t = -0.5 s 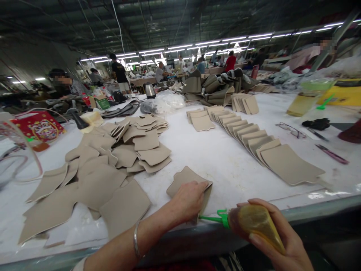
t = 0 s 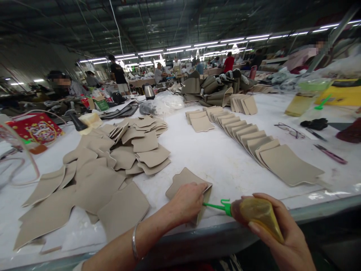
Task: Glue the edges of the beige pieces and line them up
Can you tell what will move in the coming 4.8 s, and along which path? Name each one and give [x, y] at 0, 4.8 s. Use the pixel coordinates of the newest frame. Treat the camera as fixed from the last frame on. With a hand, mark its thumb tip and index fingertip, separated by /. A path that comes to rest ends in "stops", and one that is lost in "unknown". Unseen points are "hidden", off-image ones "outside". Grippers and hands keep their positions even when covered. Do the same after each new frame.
beige piece: [188, 192] [205, 126]
left hand: [203, 193]/[210, 189] [178, 142]/[176, 135]

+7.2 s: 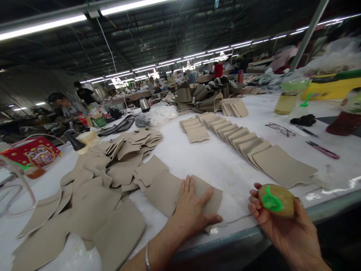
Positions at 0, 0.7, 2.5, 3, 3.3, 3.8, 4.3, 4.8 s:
glue bottle with green nozzle: [276, 201] [275, 201] [276, 201] [276, 201] [277, 196] [268, 198] [249, 197] [252, 197]
beige piece: [202, 199] [198, 200] [200, 200] [199, 198] [196, 196] [191, 191] stops
left hand: [222, 221]/[212, 189] [217, 205]/[219, 193] [214, 205]/[216, 194] [216, 214]/[211, 203] [211, 205]/[211, 203] [204, 194]/[209, 198] stops
right hand: [291, 194]/[261, 185] [291, 194]/[261, 184] [293, 195]/[261, 186] [289, 193]/[262, 186] [289, 189]/[273, 183] [262, 204]/[270, 181] [238, 202]/[247, 179] [241, 198]/[249, 179]

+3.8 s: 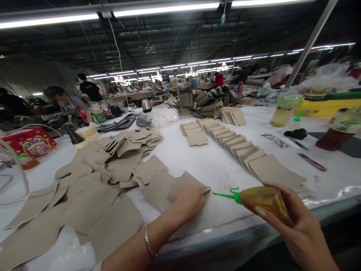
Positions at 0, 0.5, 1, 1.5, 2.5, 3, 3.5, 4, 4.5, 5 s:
glue bottle with green nozzle: [262, 201] [245, 199] [248, 199] [250, 200] [246, 221] [246, 219] [252, 203] [250, 202] [250, 211] [247, 219]
left hand: [201, 195]/[206, 199] [202, 196]/[207, 198] [203, 197]/[207, 200] [201, 197]/[210, 195] [200, 195]/[205, 198] [202, 196]/[207, 198] [202, 196]/[210, 193] [201, 196]/[211, 192] [200, 196]/[211, 190] [200, 196]/[210, 188]
right hand: [257, 206]/[264, 186] [235, 203]/[244, 182] [237, 199]/[245, 183] [242, 202]/[248, 187] [241, 223]/[245, 204] [243, 218]/[247, 200] [247, 206]/[254, 191] [245, 203]/[254, 189] [245, 213]/[250, 199] [243, 221]/[245, 205]

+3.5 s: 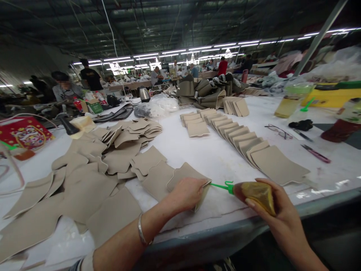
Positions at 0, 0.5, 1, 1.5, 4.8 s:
glue bottle with green nozzle: [254, 195] [252, 194] [251, 203] [247, 211] hidden
beige piece: [188, 184] [188, 184] [188, 185] [188, 184] [200, 127]
left hand: [202, 187]/[210, 185] [201, 187]/[211, 183] [200, 187]/[211, 182] [200, 188]/[210, 180] [186, 163]/[183, 154]
right hand: [249, 199]/[257, 184] [247, 196]/[256, 182] [246, 205]/[252, 190] [244, 213]/[246, 196] unknown

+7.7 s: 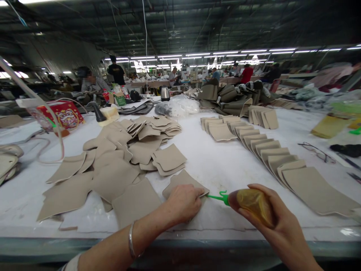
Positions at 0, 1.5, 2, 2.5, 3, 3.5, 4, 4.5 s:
glue bottle with green nozzle: [251, 205] [248, 223] [248, 221] [245, 222] [248, 220] [246, 220] [246, 236] [298, 211]
left hand: [197, 198]/[205, 196] [196, 196]/[202, 187] [196, 195]/[204, 187] [196, 196]/[205, 187] [197, 195]/[205, 187] [196, 195]/[204, 187] [195, 194]/[203, 184] [175, 185]/[171, 177]
right hand: [244, 204]/[249, 187] [242, 228]/[247, 208] [245, 223]/[250, 205] [241, 225]/[245, 204] [244, 216]/[248, 199] [242, 220]/[247, 204] [242, 233]/[243, 214] [311, 204]/[285, 196]

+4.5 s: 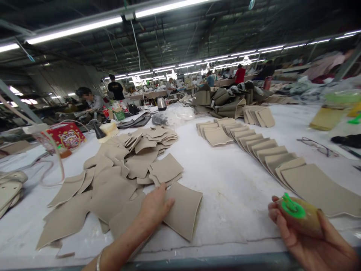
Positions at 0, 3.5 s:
glue bottle with green nozzle: [301, 216] [299, 227]
beige piece: [182, 209] [225, 138]
beige piece: [166, 169] [193, 198]
left hand: [172, 198]/[168, 189] [198, 222]/[203, 214]
right hand: [312, 208]/[286, 200] [299, 232]/[297, 207]

